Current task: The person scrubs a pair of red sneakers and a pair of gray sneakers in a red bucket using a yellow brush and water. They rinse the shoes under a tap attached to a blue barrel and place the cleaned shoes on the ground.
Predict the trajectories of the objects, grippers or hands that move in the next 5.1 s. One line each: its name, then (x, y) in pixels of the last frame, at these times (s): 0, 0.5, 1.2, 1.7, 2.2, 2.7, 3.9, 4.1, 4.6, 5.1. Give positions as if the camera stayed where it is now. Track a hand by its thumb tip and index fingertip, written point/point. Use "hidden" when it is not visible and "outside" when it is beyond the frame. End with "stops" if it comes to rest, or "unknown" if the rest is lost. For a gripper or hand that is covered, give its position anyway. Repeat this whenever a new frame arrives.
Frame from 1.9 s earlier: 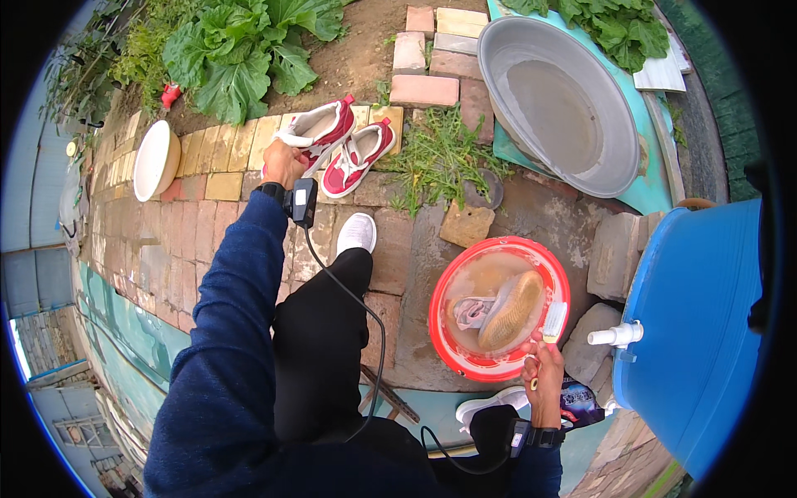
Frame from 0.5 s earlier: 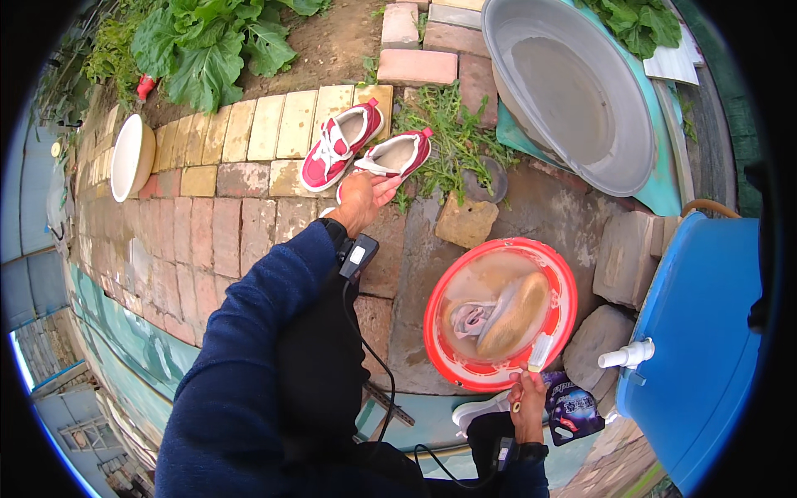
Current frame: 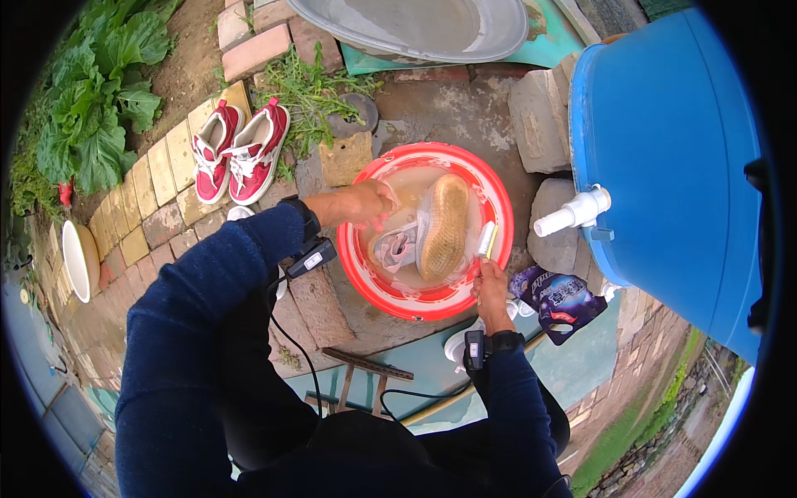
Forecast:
yellow scrub brush: (486, 242) (462, 246) (469, 206) (452, 200) (447, 220) (428, 229) (422, 239) (451, 204) (441, 204) (434, 233)
gray knit sneaker with tan sole: (443, 228) (433, 225) (397, 206) (418, 228) (421, 213) (417, 239) (423, 235) (427, 235) (424, 243) (425, 246)
left hand: (393, 207)/(391, 210) (424, 249)/(418, 247) (370, 221)/(361, 210) (411, 199)/(398, 174) (394, 241)/(395, 207) (398, 254)/(396, 236) (401, 258)/(397, 234) (420, 264)/(407, 234) (417, 284)/(415, 260) (416, 285)/(416, 261)
right hand: (482, 261)/(476, 264) (448, 257)/(461, 248) (458, 233)/(478, 206) (444, 226)/(454, 202) (445, 245)/(452, 228) (432, 252)/(434, 227) (429, 259)/(428, 235) (455, 230)/(458, 209) (445, 228)/(447, 206) (437, 263)/(436, 241)

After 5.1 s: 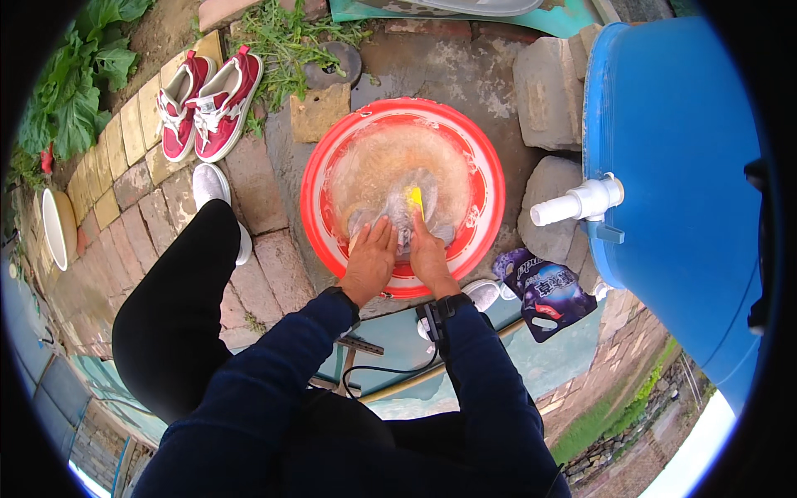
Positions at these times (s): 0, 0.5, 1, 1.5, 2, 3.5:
yellow scrub brush: (415, 200) (416, 225) (428, 178) (428, 180) (412, 187) (447, 200)
left hand: (391, 256)/(392, 229) (389, 255)/(393, 228) (392, 256)/(395, 228) (385, 259)/(390, 231) (381, 255)/(380, 243) (384, 252)/(385, 242)
right hand: (416, 234)/(416, 210) (420, 238)/(420, 211) (434, 206)/(439, 184) (427, 213)/(425, 184) (415, 221)/(412, 193) (435, 235)/(443, 211)

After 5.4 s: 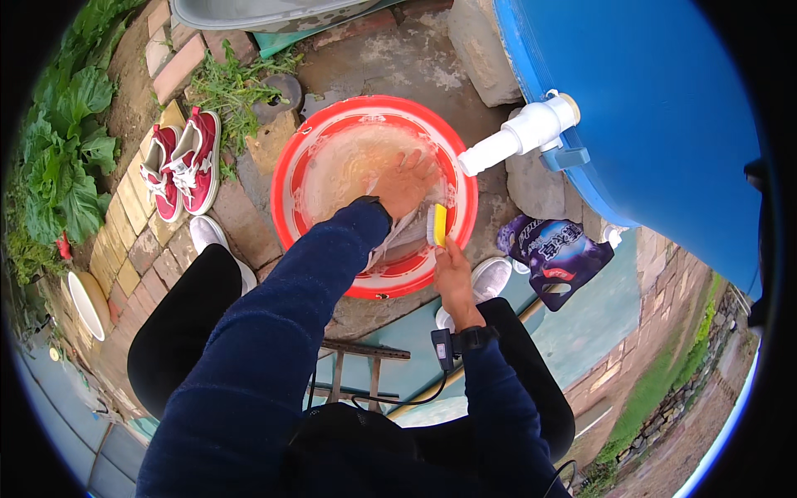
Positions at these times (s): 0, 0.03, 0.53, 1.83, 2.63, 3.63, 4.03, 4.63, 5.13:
yellow scrub brush: (437, 225) (437, 226) (434, 207) (382, 143) (347, 187) (439, 174) (402, 209) (373, 218) (419, 156)
gray knit sneaker with tan sole: (398, 222) (399, 222) (333, 209) (356, 202) (376, 203) (385, 204) (381, 212) (384, 202) (365, 181)
left hand: (420, 180)/(429, 171) (425, 179)/(435, 170) (309, 191)/(308, 168) (330, 224)/(329, 211) (336, 236)/(333, 212) (340, 230)/(335, 212) (343, 224)/(343, 221) (321, 205)/(344, 219) (333, 201)/(329, 189)
right hand: (438, 250)/(443, 240) (437, 251)/(442, 242) (436, 236)/(440, 224) (386, 171)/(385, 147) (374, 203)/(361, 176) (444, 198)/(447, 170) (406, 254)/(403, 221) (393, 255)/(377, 226) (420, 194)/(430, 166)

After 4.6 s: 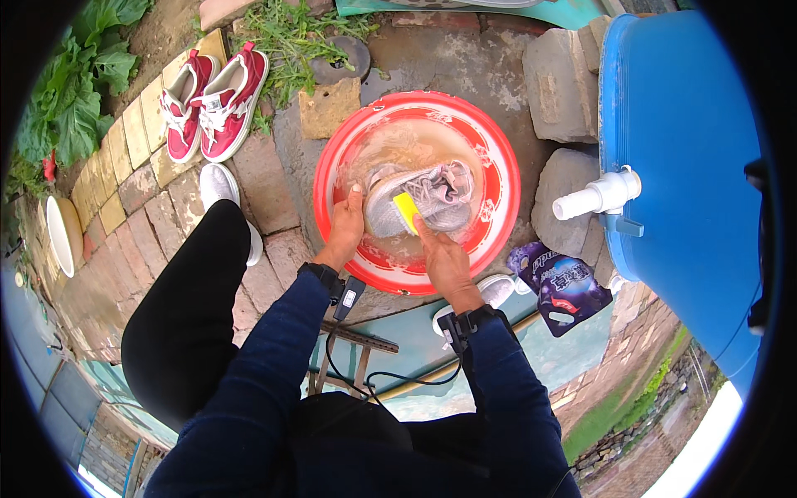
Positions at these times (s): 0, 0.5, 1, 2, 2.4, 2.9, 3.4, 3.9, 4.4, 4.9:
yellow scrub brush: (407, 212) (465, 164) (442, 188) (461, 169) (448, 210) (463, 159) (432, 176) (429, 184) (441, 163) (416, 176)
gray knit sneaker with tan sole: (420, 198) (412, 174) (414, 170) (430, 191) (419, 209) (423, 211) (417, 213) (412, 212) stops
left hand: (356, 185)/(373, 204) (375, 185)/(371, 171) (389, 205)/(387, 174) (414, 226)/(410, 220) (415, 223)/(423, 227) (407, 243)/(395, 218) (405, 242)/(393, 218) (396, 219)/(390, 224) (395, 219)/(377, 220) (399, 219)/(380, 218)
right hand: (418, 253)/(411, 221) (457, 200)/(472, 175) (447, 212)/(452, 181) (453, 204)/(469, 165) (443, 232)/(451, 211) (466, 193)/(469, 169) (452, 202)/(446, 176) (437, 210)/(436, 190) (446, 189)/(446, 168) (436, 206)/(428, 175)

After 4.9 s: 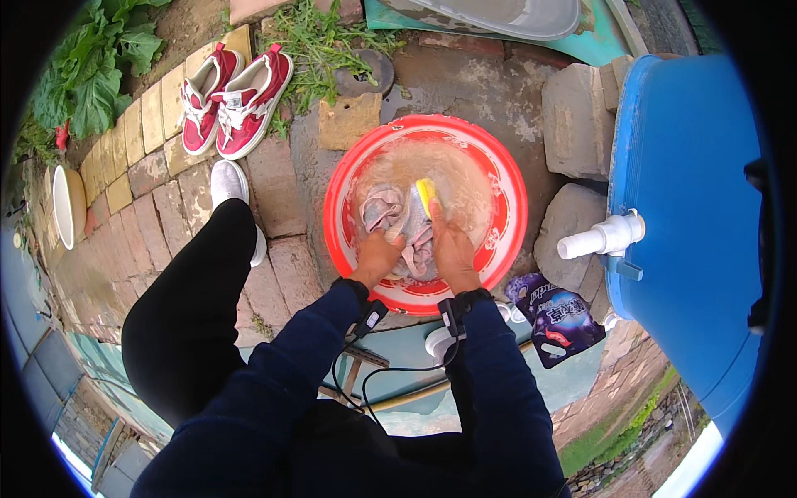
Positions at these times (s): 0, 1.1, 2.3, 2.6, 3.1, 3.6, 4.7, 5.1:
yellow scrub brush: (426, 197) (434, 234) (447, 201) (453, 207) (421, 204) (432, 242) (510, 266) (520, 252)
gray knit sneaker with tan sole: (416, 229) (421, 229) (418, 229) (420, 230) (404, 234) (414, 233) (416, 193) (439, 243)
left hand: (404, 237)/(386, 234) (397, 240)/(381, 237) (400, 238)/(381, 238) (400, 240)/(382, 240) (399, 238)/(380, 239) (395, 247)/(380, 242) (369, 214)/(389, 211) (415, 275)/(426, 269)
right hand: (442, 229)/(438, 197) (437, 251)/(436, 221) (440, 228)/(444, 204) (446, 237)/(448, 217) (432, 235)/(432, 221) (432, 264)/(439, 245) (483, 310)/(482, 297) (479, 316)/(477, 269)

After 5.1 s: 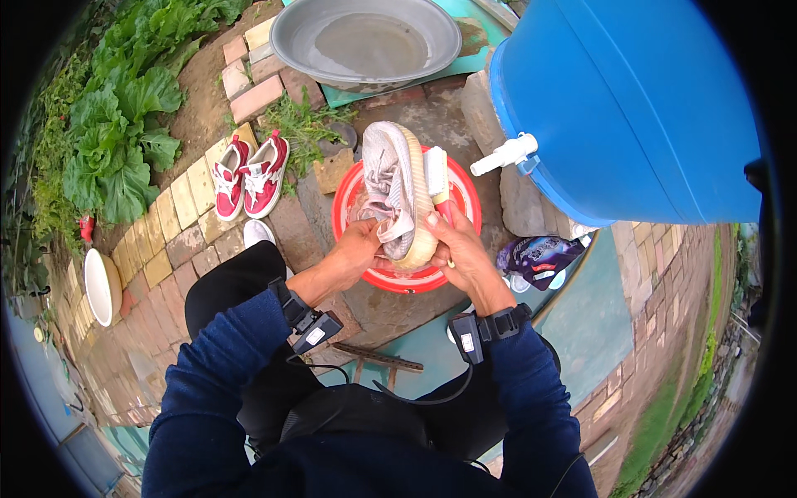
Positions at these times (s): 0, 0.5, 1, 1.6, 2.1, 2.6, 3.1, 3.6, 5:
yellow scrub brush: (437, 174) (456, 203) (454, 178) (452, 185) (460, 180) (442, 182) (459, 180) (440, 180) (441, 193)
gray knit sneaker with tan sole: (397, 194) (418, 168) (402, 183) (400, 213) (404, 209) (395, 216) (412, 222) (400, 223) (394, 217)
left hand: (393, 223)/(403, 226) (395, 215)/(395, 201) (392, 209)/(382, 167) (377, 182)/(383, 189) (371, 173)/(376, 171) (407, 232)/(405, 226) (398, 201)/(405, 205) (406, 227)/(405, 215) (413, 228)/(415, 226)
right hand: (427, 212)/(426, 202) (432, 243)/(428, 206) (440, 240)/(439, 201) (452, 223)/(446, 213) (444, 227)/(448, 203) (425, 241)/(434, 208) (438, 226)/(447, 205) (435, 232)/(433, 216) (435, 229)/(432, 219)

